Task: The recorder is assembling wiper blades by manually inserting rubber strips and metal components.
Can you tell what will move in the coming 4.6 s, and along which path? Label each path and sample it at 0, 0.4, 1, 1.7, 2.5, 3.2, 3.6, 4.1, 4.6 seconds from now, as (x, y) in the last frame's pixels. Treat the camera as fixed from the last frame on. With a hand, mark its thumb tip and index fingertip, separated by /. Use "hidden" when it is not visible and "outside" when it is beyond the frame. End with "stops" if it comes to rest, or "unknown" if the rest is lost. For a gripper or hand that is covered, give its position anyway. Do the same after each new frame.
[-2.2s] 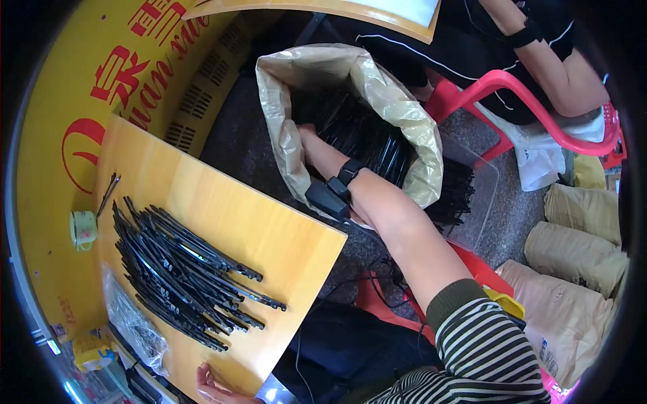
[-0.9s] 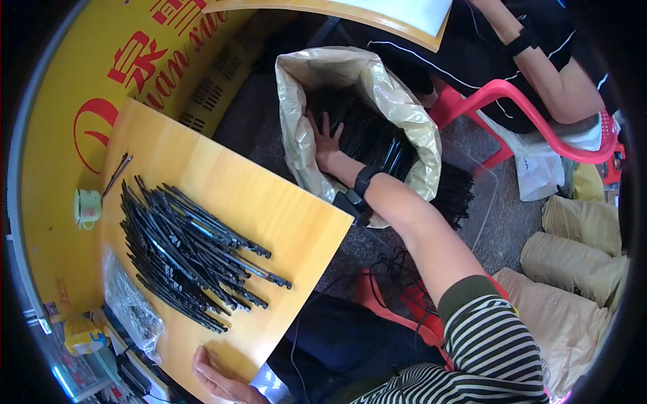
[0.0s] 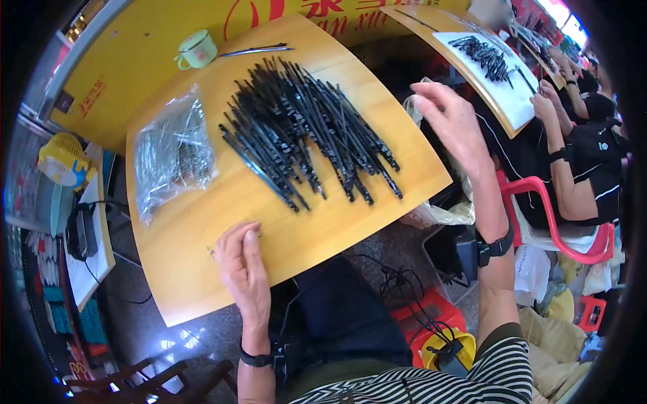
pile of black hinged rods: (301, 126) (301, 126) (289, 137) (302, 133) (301, 149) (307, 141) stops
left hand: (249, 236)/(255, 230) (270, 197)/(251, 176) (295, 180)/(260, 154) (242, 68)/(230, 72) (283, 84)/(279, 81) (309, 179)/(270, 155) (222, 209)/(212, 154) (259, 292)/(256, 224) (194, 297)/(183, 225)
right hand: (420, 102)/(422, 91) (317, 77)/(338, 61) (265, 114)/(268, 86) (376, 178)/(401, 113) (347, 186)/(368, 140) (350, 142)/(361, 115) (376, 138)/(380, 117) (382, 194)/(392, 189) (361, 191)/(378, 181)

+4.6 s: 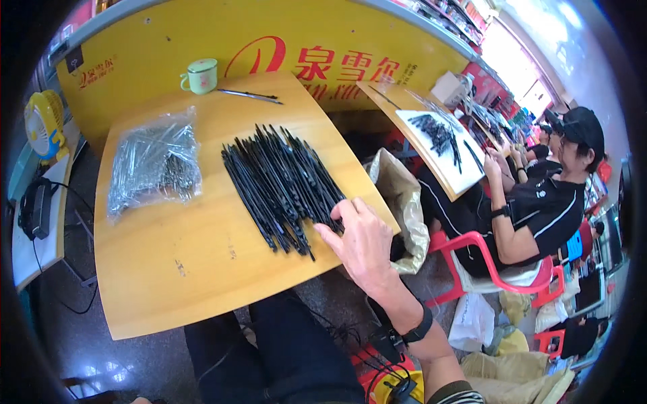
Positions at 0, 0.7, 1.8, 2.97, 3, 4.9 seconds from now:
black hinged rod: hidden hidden (241, 263) (168, 265) (169, 264) (230, 279)
left hand: (186, 277)/(184, 209) (193, 312)/(200, 233) (253, 293)/(269, 270) (185, 273)/(200, 265) (186, 274)/(201, 266) (235, 319)/(244, 307)
right hand: (324, 225)/(340, 217) (332, 211)/(340, 212) (270, 281)/(269, 277) (214, 222)/(227, 227) (213, 219)/(227, 222) (212, 219)/(221, 224)

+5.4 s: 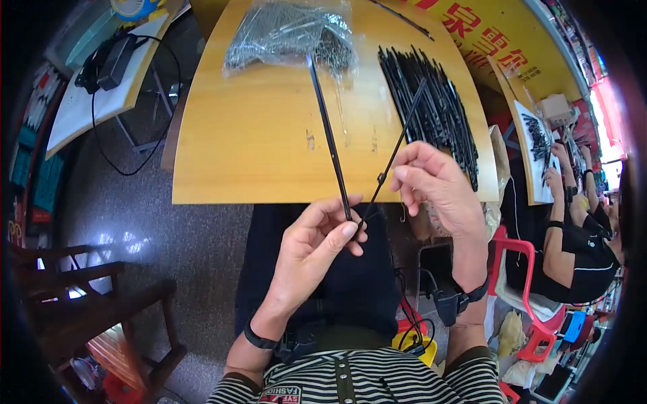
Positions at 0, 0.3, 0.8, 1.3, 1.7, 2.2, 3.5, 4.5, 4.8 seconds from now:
black hinged rod: (359, 177) (370, 181) (373, 182) (367, 175) (359, 173) (351, 174) (380, 191) (332, 171) (309, 161)
thin metal wire: (398, 172) (432, 139) (412, 168) (401, 171) (393, 174) (391, 171) (419, 167) (349, 154) (323, 138)
left hand: (352, 227)/(356, 206) (364, 235)/(360, 194) (365, 232)/(355, 185) (357, 229)/(347, 181) (354, 229)/(342, 178) (349, 230)/(345, 183) (359, 236)/(356, 231) (330, 204)/(333, 201) (308, 189)/(308, 184)
right hand: (400, 170)/(397, 169) (417, 169)/(411, 165) (415, 175)/(404, 174) (412, 173)/(397, 174) (406, 174)/(392, 174) (406, 169)/(392, 171) (413, 189)/(398, 169) (342, 186)/(343, 182) (316, 170)/(316, 166)

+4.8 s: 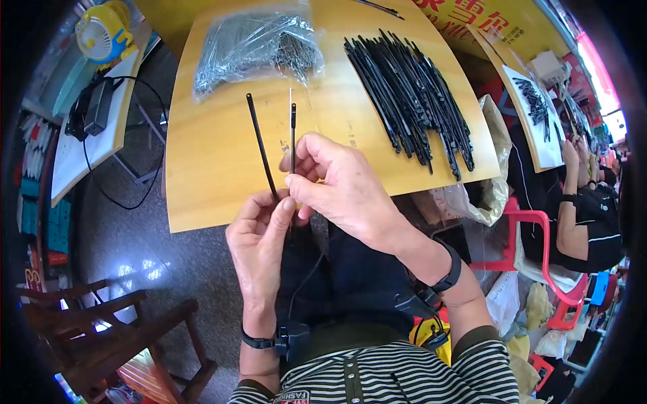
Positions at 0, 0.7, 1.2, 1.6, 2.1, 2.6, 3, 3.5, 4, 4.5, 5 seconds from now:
black hinged rod: (283, 172) (232, 163) stops
black hinged rod: hidden hidden hidden hidden hidden (367, 71) (389, 93) (412, 124) (390, 143) (363, 144) (355, 144)
thin metal wire: (308, 103) (314, 102) (330, 100) (413, 127) (450, 142) (446, 146) (429, 139) (410, 114) (395, 120) (418, 133) (401, 151)
left hand: (288, 200)/(289, 194) (241, 161)/(228, 159) (249, 166)/(231, 156) (360, 161)/(354, 158) (413, 106)/(397, 109) (399, 92)/(380, 104) (387, 129)/(381, 131) (399, 192)/(385, 181) (366, 200)/(376, 199) (359, 207)/(355, 198) (358, 215)/(348, 189)
right hand: (290, 180)/(291, 176) (321, 117)/(332, 113) (349, 119)/(354, 117) (426, 155)/(428, 153) (455, 161)/(454, 162) (448, 164)/(447, 167) (433, 161)/(432, 164) (420, 149)/(414, 145) (406, 159)/(396, 158) (418, 160)/(408, 155) (413, 153)/(400, 151)

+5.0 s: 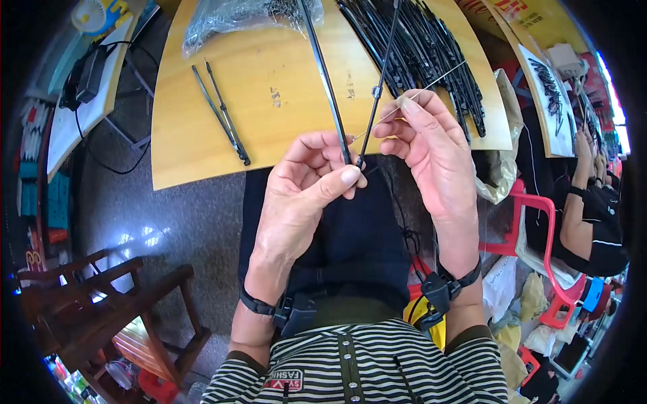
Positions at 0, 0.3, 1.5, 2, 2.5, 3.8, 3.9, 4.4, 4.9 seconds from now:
black hinged rod: (354, 91) (356, 91) (350, 90) (356, 95) (357, 94) (356, 120) (363, 118) (369, 120) (361, 118)
thin metal wire: (406, 101) (399, 107) (391, 109) (384, 115) (385, 96) (362, 72) (382, 77) (401, 89) (395, 86)
left hand: (354, 169)/(345, 141) (353, 168)/(343, 143) (349, 169)/(343, 146) (352, 173)/(344, 147) (345, 173)/(336, 150) (334, 168)/(332, 162) (339, 174)/(334, 166) (348, 158)/(350, 150) (349, 153)/(347, 152)
right hand: (420, 105)/(406, 102) (410, 110)/(396, 111) (402, 112)/(389, 116) (398, 110)/(387, 116) (392, 99)/(384, 109) (389, 111)/(366, 89) (395, 101)/(372, 83) (393, 108)/(376, 100) (385, 111)/(378, 107)

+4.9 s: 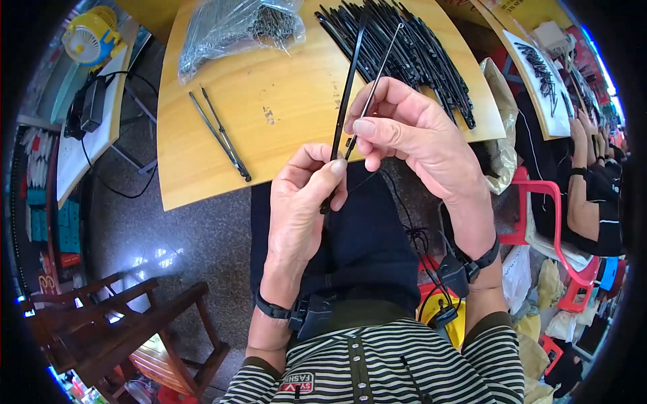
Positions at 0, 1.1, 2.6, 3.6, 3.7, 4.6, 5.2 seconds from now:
black hinged rod: (346, 126) (346, 143) (217, 137) stops
black hinged rod: hidden hidden (466, 129) (433, 136) (434, 135) (272, 101) (273, 100)
thin metal wire: (372, 93) (366, 118) hidden hidden hidden hidden hidden
left hand: (339, 161)/(338, 160) (337, 181)/(340, 177) (186, 157)/(191, 157) (411, 151)/(423, 153) (413, 149)/(427, 152) (312, 140)/(312, 128) (314, 140)/(314, 127)
right hand: (364, 118)/(360, 114) (347, 157)/(353, 153) (460, 115)/(471, 108) (428, 156)/(439, 149) (427, 160)/(438, 152) (311, 65)/(318, 58) (311, 73)/(312, 65)

